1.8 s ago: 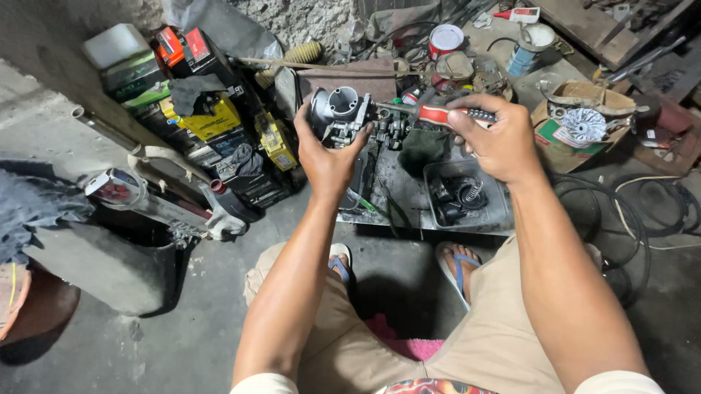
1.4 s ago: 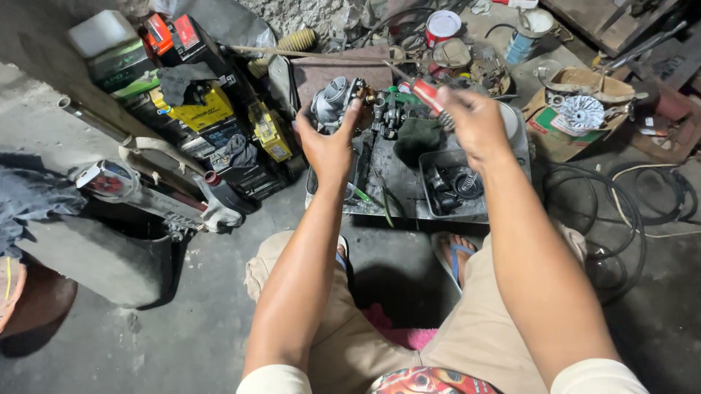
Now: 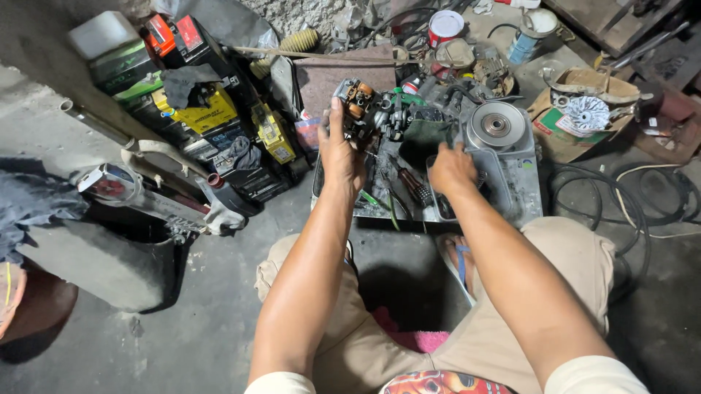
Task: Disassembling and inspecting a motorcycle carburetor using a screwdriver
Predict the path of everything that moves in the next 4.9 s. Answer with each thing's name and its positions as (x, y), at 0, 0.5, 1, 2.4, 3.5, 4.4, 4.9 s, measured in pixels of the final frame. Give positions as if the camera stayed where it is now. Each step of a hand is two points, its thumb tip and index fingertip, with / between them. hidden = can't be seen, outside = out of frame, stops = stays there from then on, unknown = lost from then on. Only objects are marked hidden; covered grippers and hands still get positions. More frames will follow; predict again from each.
metal carburetor body: (353, 111) (356, 110) (377, 121) (385, 122) (389, 122) (361, 120) (363, 121)
silver carburetor float bowl: hidden hidden (442, 129) (406, 107) (387, 106) (352, 102) (355, 101)
left hand: (333, 97)/(331, 108) (331, 99)/(339, 108) (351, 103)/(348, 113) (360, 107)/(357, 125) (391, 124)/(386, 109) (356, 104)/(358, 109) (358, 105)/(360, 112)
right hand: (438, 167)/(444, 150) (442, 176)/(447, 158) (456, 112)/(443, 104) (380, 124)/(411, 89) (402, 153)/(413, 74) (406, 169)/(411, 182) (446, 183)/(443, 183)

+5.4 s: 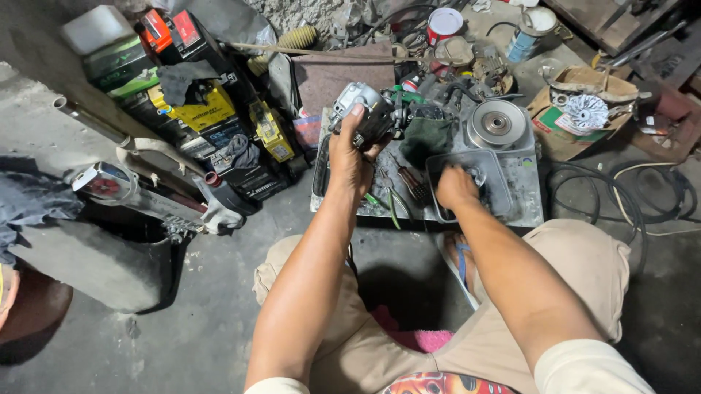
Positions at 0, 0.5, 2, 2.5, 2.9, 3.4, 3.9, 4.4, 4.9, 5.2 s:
metal carburetor body: (367, 120) (369, 119) (381, 122) stops
silver carburetor float bowl: (357, 101) (361, 99) (374, 102) stops
small screws: hidden hidden (459, 147) (458, 138) (458, 137) (460, 137) (456, 140) (454, 134) (452, 128) (451, 123)
left hand: (361, 104)/(363, 109) (365, 104)/(366, 107) (378, 108)/(378, 112) stops
right hand: (445, 185)/(449, 179) (451, 180)/(450, 179) (490, 127)/(458, 124) (482, 132)/(463, 113) (470, 139)/(461, 112) (466, 134)/(459, 116) (467, 139)/(459, 115) (444, 149)/(444, 135) (464, 126)/(457, 118) (469, 128)/(453, 101)

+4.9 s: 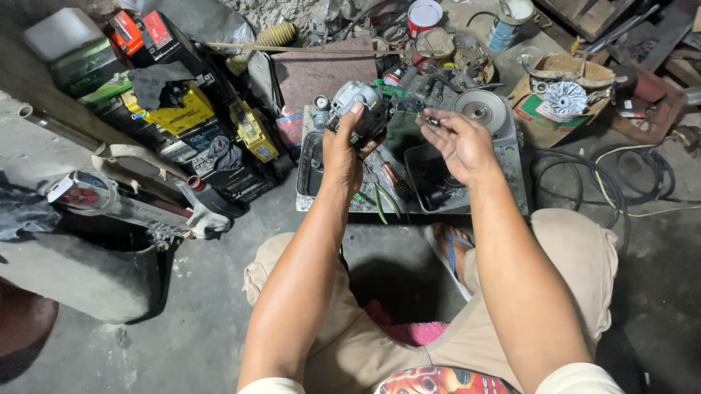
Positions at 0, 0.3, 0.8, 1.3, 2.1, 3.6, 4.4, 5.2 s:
metal carburetor body: (363, 117) (364, 117) (365, 118) (364, 118) (368, 117) (380, 119) (388, 117) (394, 118)
silver carburetor float bowl: (354, 98) (355, 99) (356, 99) (356, 98) (360, 98) (377, 102) (386, 101) (391, 100)
small screws: (432, 120) (430, 115) (428, 115) (427, 120) (425, 116) (414, 114) (419, 110) (430, 115)
left hand: (358, 104)/(354, 107) (360, 104)/(354, 107) (361, 105)/(355, 106) (362, 105)/(357, 106) (367, 108)/(358, 110) (391, 107)/(374, 112) (396, 103)/(380, 109) (405, 102)/(386, 107)
right hand: (444, 119)/(436, 111) (448, 120)/(431, 94) (444, 119)/(431, 93) (431, 123)/(429, 109) (419, 126)/(423, 107) (411, 118)/(412, 113) (418, 115)/(418, 112) (425, 122)/(424, 113)

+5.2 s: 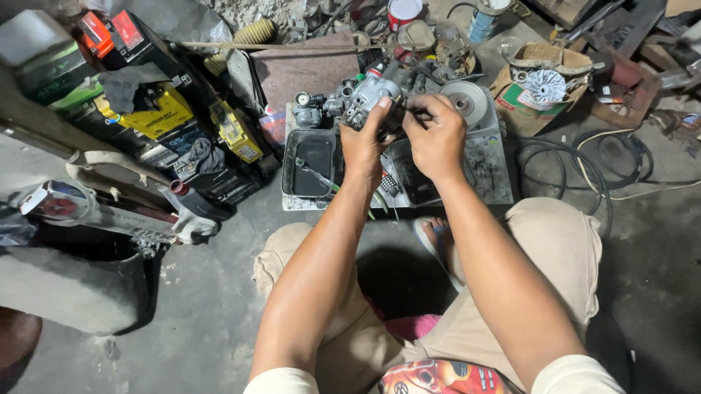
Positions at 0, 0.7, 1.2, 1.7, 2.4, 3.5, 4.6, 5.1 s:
metal carburetor body: (377, 113) (393, 108) (395, 102) (395, 99) (395, 95) (364, 108) (361, 129) (358, 127)
silver carburetor float bowl: (373, 95) (391, 91) (394, 85) (391, 82) (393, 80) (361, 93) (366, 124) (364, 123)
left hand: (387, 96)/(368, 103) (402, 94)/(387, 98) (402, 90)/(388, 95) (393, 93)/(399, 91) (396, 90)/(402, 91) (378, 94)/(362, 101) (391, 133)/(357, 126) (391, 131)/(351, 125)
right hand: (409, 116)/(407, 106) (437, 114)/(439, 108) (415, 199)/(411, 190) (434, 146)/(437, 133) (440, 162)/(444, 150) (411, 154)/(417, 143) (380, 122)/(374, 110) (378, 118)/(374, 112)

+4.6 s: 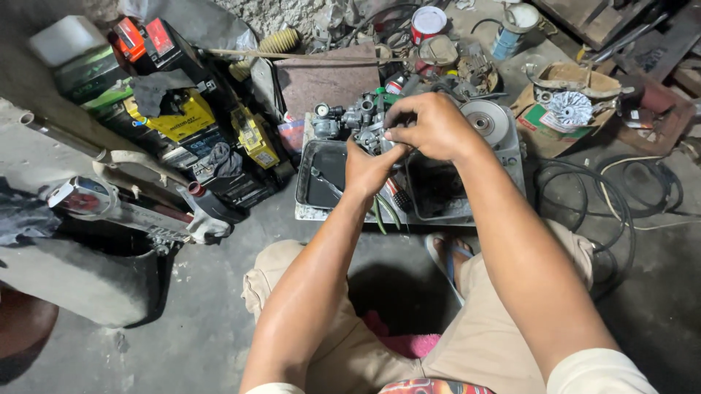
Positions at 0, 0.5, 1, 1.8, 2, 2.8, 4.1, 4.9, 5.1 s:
metal carburetor body: (373, 141) (371, 139) (360, 130) (320, 133) (318, 130) (342, 129) (334, 126) (352, 126) (351, 128)
stars-and-stripes handled screwdriver: (393, 189) (393, 189) (393, 189) (397, 155) (397, 148) (392, 127) (400, 125) (407, 118) (403, 123)
silver carburetor float bowl: (379, 137) (378, 136) (362, 118) (321, 118) (319, 115) (347, 116) (340, 118) (358, 115) (357, 117)
left hand: (402, 147)/(370, 138) (402, 145)/(365, 137) (377, 124)/(356, 133) (338, 117)/(326, 122) (335, 117)/(320, 124) (365, 125)/(329, 128) (370, 137)/(299, 118) (369, 127)/(343, 126) (369, 128)/(342, 128)
right hand: (392, 137)/(387, 124) (390, 132)/(387, 127) (416, 97)/(416, 99) (380, 175)/(393, 184) (393, 145)/(405, 147) (406, 133)/(409, 117) (409, 124)/(417, 111) (426, 123)/(436, 105) (422, 128)/(431, 110)

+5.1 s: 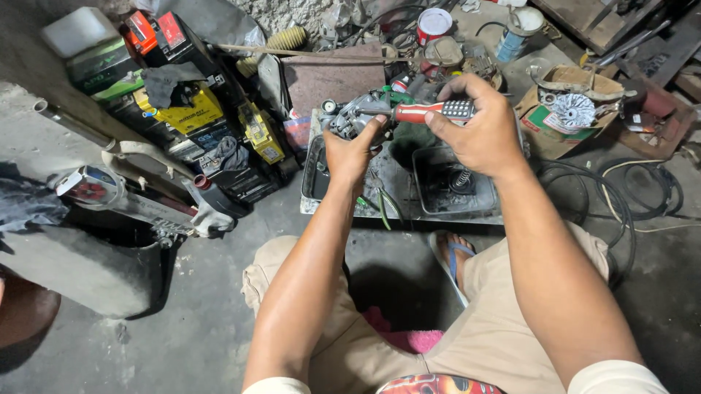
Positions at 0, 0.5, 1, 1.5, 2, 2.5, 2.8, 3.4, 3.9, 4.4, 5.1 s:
metal carburetor body: (360, 120) (357, 120) (344, 117) (340, 116) (337, 114) (338, 114) (336, 108) stops
silver carburetor float bowl: (367, 109) (364, 109) (354, 110) (349, 110) (347, 107) (348, 108) (349, 103) (335, 94) (338, 96) (350, 103) (350, 104)
left hand: (379, 120)/(351, 120) (380, 119)/(342, 124) (379, 121)/(311, 109) (374, 126)/(303, 110) (368, 124)/(298, 106) (372, 125)/(297, 106) (380, 122)/(296, 93) (336, 106)/(333, 101) (344, 109)/(336, 98) (369, 114)/(313, 95) (370, 119)/(305, 98)
right hand: (433, 121)/(443, 102) (428, 126)/(434, 100) (433, 109)/(441, 109) (454, 96)/(449, 107) (441, 99)/(445, 119) (428, 112)/(437, 110) (448, 91)/(447, 110) (446, 108)/(453, 101) (437, 115)/(448, 102) (432, 104)/(457, 108) (452, 94)/(452, 117)

